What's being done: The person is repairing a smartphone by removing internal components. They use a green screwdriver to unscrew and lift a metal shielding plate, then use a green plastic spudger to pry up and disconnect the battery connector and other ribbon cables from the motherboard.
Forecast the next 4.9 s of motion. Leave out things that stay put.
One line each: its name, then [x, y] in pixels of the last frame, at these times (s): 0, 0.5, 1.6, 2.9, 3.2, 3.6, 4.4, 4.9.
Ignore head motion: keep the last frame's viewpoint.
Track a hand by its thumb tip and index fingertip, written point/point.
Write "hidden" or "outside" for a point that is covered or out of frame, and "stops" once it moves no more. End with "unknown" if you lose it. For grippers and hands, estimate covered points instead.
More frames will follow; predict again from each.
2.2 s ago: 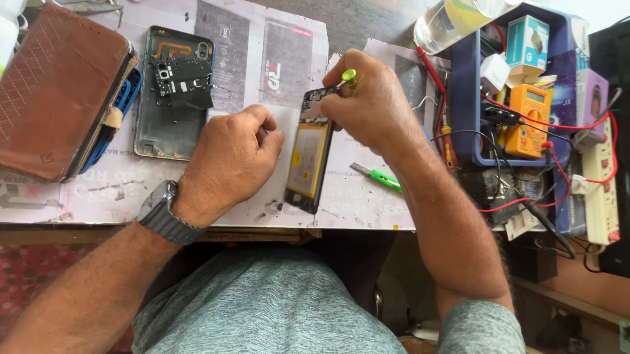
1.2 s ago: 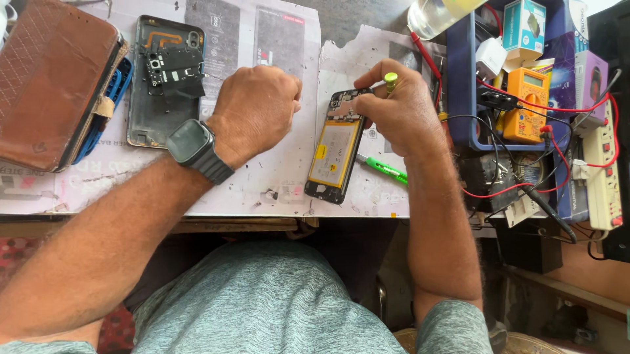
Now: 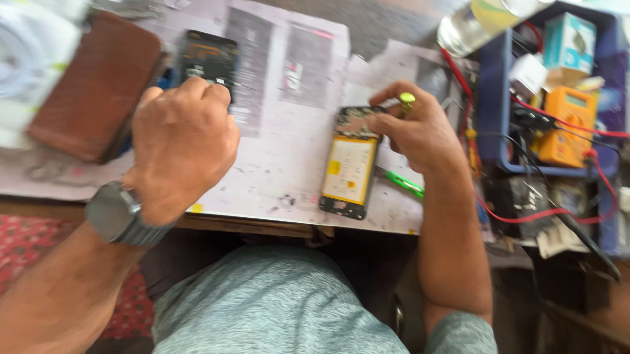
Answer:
opened smartphone with exposed battery: [351, 162] [355, 142] [341, 150] [331, 152] stops
lime green precision screwdriver: [406, 104] [421, 99] [408, 99] [413, 108] stops
green utility knife: [405, 184] [405, 184] [405, 184] [435, 159] [433, 166] [429, 165] [423, 158] [433, 166]
left hand: [232, 120]/[225, 105] [315, 122]/[308, 113] [333, 149]/[335, 139] [338, 143]/[342, 128] stops
right hand: [367, 121]/[372, 103] [389, 109]/[387, 93] [394, 114]/[394, 103] [401, 148]/[400, 134] [392, 155]/[399, 143] [390, 157]/[395, 145] [397, 157]/[396, 145] [398, 159]/[402, 147]

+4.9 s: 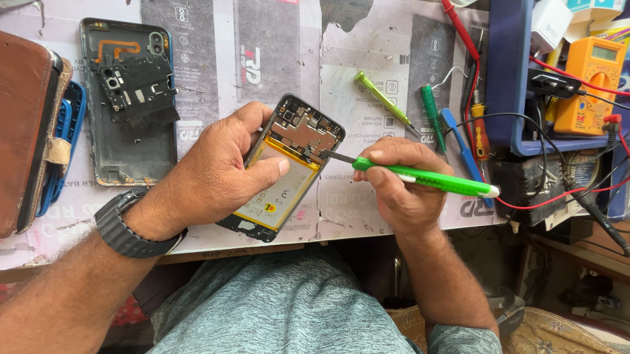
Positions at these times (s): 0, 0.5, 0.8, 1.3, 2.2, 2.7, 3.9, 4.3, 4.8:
green utility knife: [415, 176] [411, 180] [409, 161] [408, 163] [394, 182] [385, 197] [389, 151] [386, 143] [387, 141]
left hand: [285, 164]/[293, 136] [285, 162]/[293, 134] [284, 162]/[291, 133] [286, 163]/[292, 133] [288, 169]/[292, 138] [288, 169]/[283, 147] [289, 167]/[289, 136] stops
right hand: [371, 172]/[375, 157] [362, 171]/[369, 160] [375, 161]/[372, 149] [376, 165]/[375, 154] [339, 171]/[347, 157] [334, 174]/[344, 163] [352, 151]/[347, 138] [355, 144]/[350, 135] [355, 144]/[349, 136]

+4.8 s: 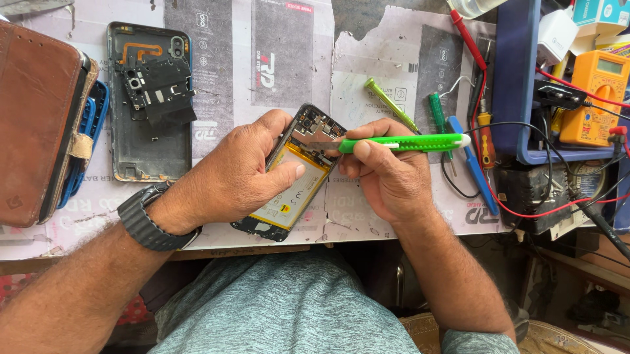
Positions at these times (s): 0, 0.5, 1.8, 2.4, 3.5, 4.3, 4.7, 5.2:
green utility knife: [395, 145] [404, 155] [418, 199] [420, 201] [411, 219] [403, 193] [437, 175] [431, 177]
left hand: [300, 167]/[299, 141] [289, 148]/[299, 147] [293, 151]/[308, 140] [308, 161]/[303, 147] [313, 176]/[306, 146] [285, 141]/[301, 147] [286, 145]/[305, 139] [277, 147]/[301, 130]
right hand: [364, 147]/[357, 139] [371, 155]/[369, 142] [359, 189]/[370, 169] [359, 192]/[369, 176] [357, 209]/[361, 198] [358, 186]/[358, 164] [401, 159]/[411, 141] [395, 159]/[404, 142]

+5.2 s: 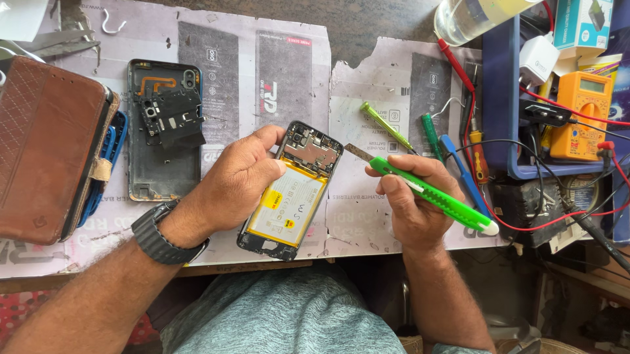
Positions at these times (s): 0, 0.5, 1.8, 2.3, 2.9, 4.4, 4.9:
opened smartphone with exposed battery: [291, 191] [289, 187] [300, 183] [299, 166] [297, 159] [310, 177] [312, 183]
green utility knife: [423, 191] [420, 192] [395, 145] [384, 216] [375, 204] [395, 179] [390, 163]
left hand: [279, 165]/[302, 150] [276, 165]/[302, 146] [285, 178]/[310, 147] [284, 168]/[297, 129] [281, 161]/[291, 120] [289, 183]/[318, 150] [290, 191]/[323, 156]
right hand: [389, 174]/[397, 158] [383, 174]/[392, 160] [341, 150]/[357, 121] [326, 225]/[359, 179] [328, 200]/[355, 171] [350, 174]/[376, 140] [342, 158]/[369, 124]

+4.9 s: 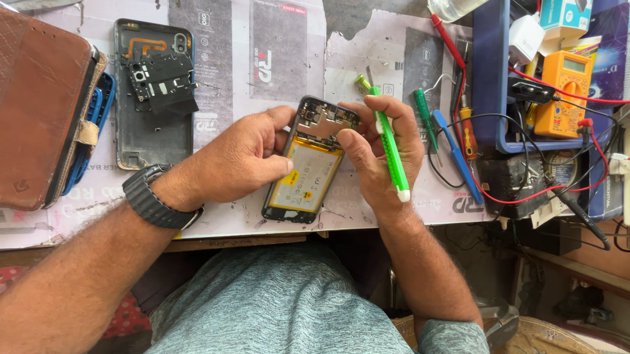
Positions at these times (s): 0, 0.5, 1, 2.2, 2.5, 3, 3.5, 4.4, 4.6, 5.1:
opened smartphone with exposed battery: [311, 160] [308, 163] [306, 165] [305, 166] [304, 167] [305, 166] [298, 169] stops
green utility knife: [388, 140] [396, 135] [407, 170] [408, 155] [404, 165] [423, 153] [409, 158] [419, 171] [415, 179] [417, 153]
left hand: [290, 167]/[322, 133] [292, 166]/[321, 126] [293, 160]/[322, 130] [289, 155]/[318, 130] [287, 154]/[319, 131] [296, 147]/[322, 135] [299, 142]/[318, 137] stops
right hand: [341, 136]/[368, 100] [361, 123]/[382, 98] [397, 170]/[383, 134] [383, 156]/[388, 135] [379, 165]/[380, 143] [410, 152]/[403, 135] [388, 153]/[389, 137] [391, 174]/[386, 155] [389, 177]/[383, 161] [393, 149]/[404, 133]

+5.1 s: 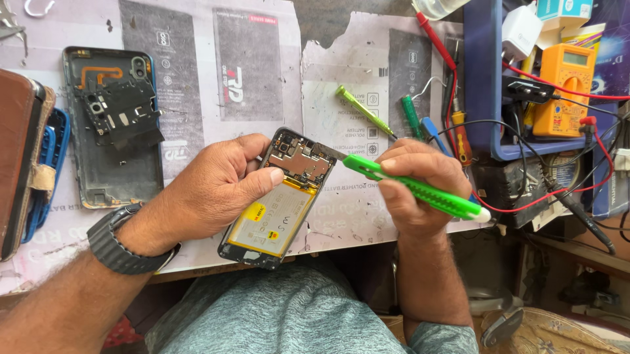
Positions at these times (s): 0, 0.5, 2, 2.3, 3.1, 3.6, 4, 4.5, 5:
green utility knife: [408, 184] [390, 199] [367, 225] [361, 227] [329, 232] [322, 234] [320, 233] [357, 245] [396, 213]
left hand: [281, 176]/[298, 167] [276, 190]/[297, 164] [275, 191]/[295, 163] [275, 190]/[295, 161] [274, 188]/[292, 163] [264, 166]/[291, 165] [262, 163]/[288, 167] [262, 165]/[283, 170] [265, 169]/[292, 169]
right hand: [381, 179]/[394, 161] [354, 196]/[360, 182] [333, 213]/[336, 203] [331, 215]/[330, 208] [313, 237]/[303, 227] [310, 240]/[297, 229] [311, 239]/[298, 229] [330, 227]/[333, 221] [357, 209]/[369, 193]

